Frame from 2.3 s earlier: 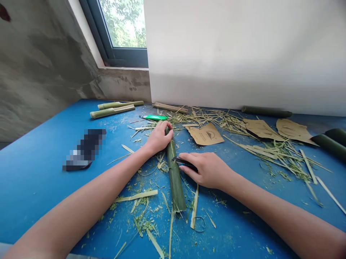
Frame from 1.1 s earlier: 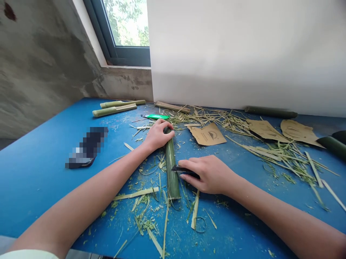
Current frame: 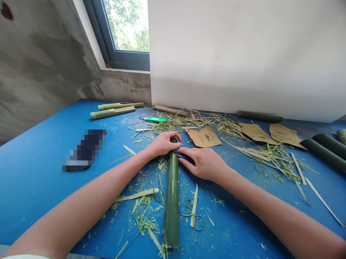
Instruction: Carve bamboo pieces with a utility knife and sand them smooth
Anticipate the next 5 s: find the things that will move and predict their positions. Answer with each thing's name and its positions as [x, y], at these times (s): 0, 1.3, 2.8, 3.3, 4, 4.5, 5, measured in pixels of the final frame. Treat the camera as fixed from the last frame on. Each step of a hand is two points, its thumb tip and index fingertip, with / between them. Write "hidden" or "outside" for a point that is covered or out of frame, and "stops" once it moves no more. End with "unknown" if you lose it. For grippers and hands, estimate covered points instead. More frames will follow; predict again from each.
green bamboo tube: [172, 193] [172, 183] [174, 183] [173, 182] [171, 173] [171, 167] [172, 169]
black utility knife: [186, 157] [185, 166] [184, 168] [188, 184] [186, 174] [185, 169] [183, 170]
left hand: [179, 144]/[181, 143] [177, 140]/[177, 137] [175, 141]/[176, 138] [174, 141]/[175, 138] [171, 134]/[169, 131] [173, 137]/[175, 133] [174, 143]/[178, 141]
right hand: [181, 160]/[180, 155] [179, 170]/[177, 164] [180, 171]/[179, 168] [182, 189]/[183, 187] [180, 178]/[180, 175] [179, 173]/[178, 168] [178, 172]/[178, 168]

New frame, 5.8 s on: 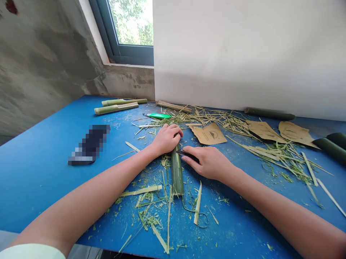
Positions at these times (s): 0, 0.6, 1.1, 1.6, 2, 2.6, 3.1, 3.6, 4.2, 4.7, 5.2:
black utility knife: [189, 155] [191, 162] [191, 171] [195, 196] [194, 165] [189, 163] [190, 161] [193, 182] [189, 166] [191, 193] [192, 155]
left hand: [179, 134]/[182, 138] [178, 134]/[182, 138] [178, 134]/[182, 138] [178, 134]/[181, 138] [179, 133]/[182, 138] [179, 135]/[183, 137] [180, 135]/[183, 138] [179, 134]/[182, 138] [179, 134]/[182, 138] [179, 134]/[182, 137] [178, 135]/[181, 130]
right hand: [184, 157]/[183, 155] [184, 164]/[183, 161] [186, 176]/[186, 174] [187, 204]/[190, 197] [190, 167]/[187, 162] [185, 164]/[184, 161] [185, 165]/[184, 162] [187, 183]/[188, 182] [185, 168]/[184, 165] [188, 195]/[190, 191] [188, 158]/[186, 153]

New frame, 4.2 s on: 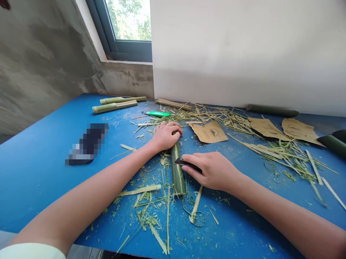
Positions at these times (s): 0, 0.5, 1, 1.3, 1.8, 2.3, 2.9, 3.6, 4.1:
green bamboo tube: [177, 164] [176, 163] [177, 162] [177, 175] [174, 194] [175, 195] [178, 194] [181, 196] [182, 195]
black utility knife: [188, 165] [190, 193] [191, 153] [193, 154] [190, 155] [190, 154] [190, 153] [193, 168] [193, 154]
left hand: [179, 132]/[182, 136] [178, 132]/[181, 135] [178, 133]/[180, 127] [178, 132]/[181, 128] [181, 133]/[185, 135] [184, 136]/[186, 137] [181, 137]/[185, 136] stops
right hand: [184, 167]/[183, 164] [187, 195]/[189, 191] [187, 157]/[186, 151] [188, 157]/[187, 149] [186, 157]/[184, 151] [185, 156]/[182, 150] [185, 158]/[183, 151] [189, 173]/[185, 167] [187, 158]/[184, 152]

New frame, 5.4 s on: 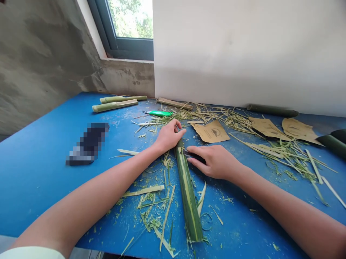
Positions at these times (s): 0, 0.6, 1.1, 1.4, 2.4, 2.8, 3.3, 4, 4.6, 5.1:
green bamboo tube: [187, 185] [182, 186] [181, 187] [182, 177] [178, 178] [179, 178] [178, 177] [181, 178] [182, 185] [181, 191]
black utility knife: [195, 156] [197, 159] [198, 165] [195, 158] [195, 156] [193, 162] [193, 184] [197, 169] [199, 155] [193, 153]
left hand: [185, 132]/[182, 131] [186, 140]/[189, 136] [186, 139]/[187, 135] [187, 133]/[186, 133] [186, 136]/[188, 136] [184, 136]/[187, 136] stops
right hand: [190, 160]/[187, 154] [192, 162]/[188, 156] [192, 168]/[190, 162] [191, 161]/[188, 155] [190, 158]/[188, 153] [187, 167]/[186, 165] [189, 188]/[192, 185] [193, 173]/[192, 167] [195, 156]/[193, 150] [189, 156]/[188, 150]

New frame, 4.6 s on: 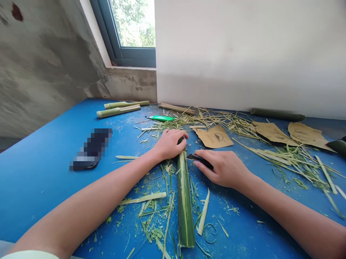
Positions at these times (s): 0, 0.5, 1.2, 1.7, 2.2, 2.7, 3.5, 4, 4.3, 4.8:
green bamboo tube: [184, 192] [182, 198] [180, 197] [182, 197] [181, 197] [181, 197] [183, 191] [185, 184] [180, 182] [184, 177]
black utility knife: [201, 160] [195, 159] [194, 158] [196, 159] [197, 158] [195, 165] [197, 167] [196, 166] [198, 163] [197, 162]
right hand: [197, 162]/[194, 156] [191, 162]/[190, 155] [189, 160]/[189, 157] [190, 163]/[189, 160] [191, 161]/[189, 156] [188, 169]/[188, 166] [191, 170]/[190, 166] [191, 168]/[189, 164] [192, 165]/[190, 161] [191, 165]/[191, 162]

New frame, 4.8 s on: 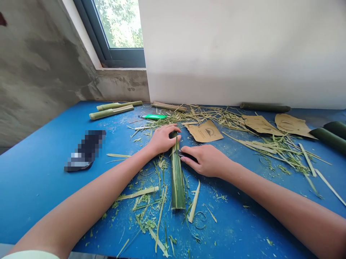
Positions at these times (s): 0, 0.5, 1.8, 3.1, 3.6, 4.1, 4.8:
green bamboo tube: [177, 172] [175, 172] [174, 173] [176, 178] [176, 178] [180, 178] [181, 179]
black utility knife: [188, 156] [186, 180] [190, 151] [188, 152] [189, 163] [191, 167] [190, 158]
left hand: [179, 136]/[181, 133] [178, 136]/[180, 131] [179, 132]/[183, 131] [181, 135]/[184, 138] stops
right hand: [182, 159]/[182, 156] [183, 187]/[186, 183] [187, 153]/[187, 148] [184, 155]/[182, 151] [184, 167]/[182, 164] [186, 172]/[183, 168] [186, 162]/[187, 160]

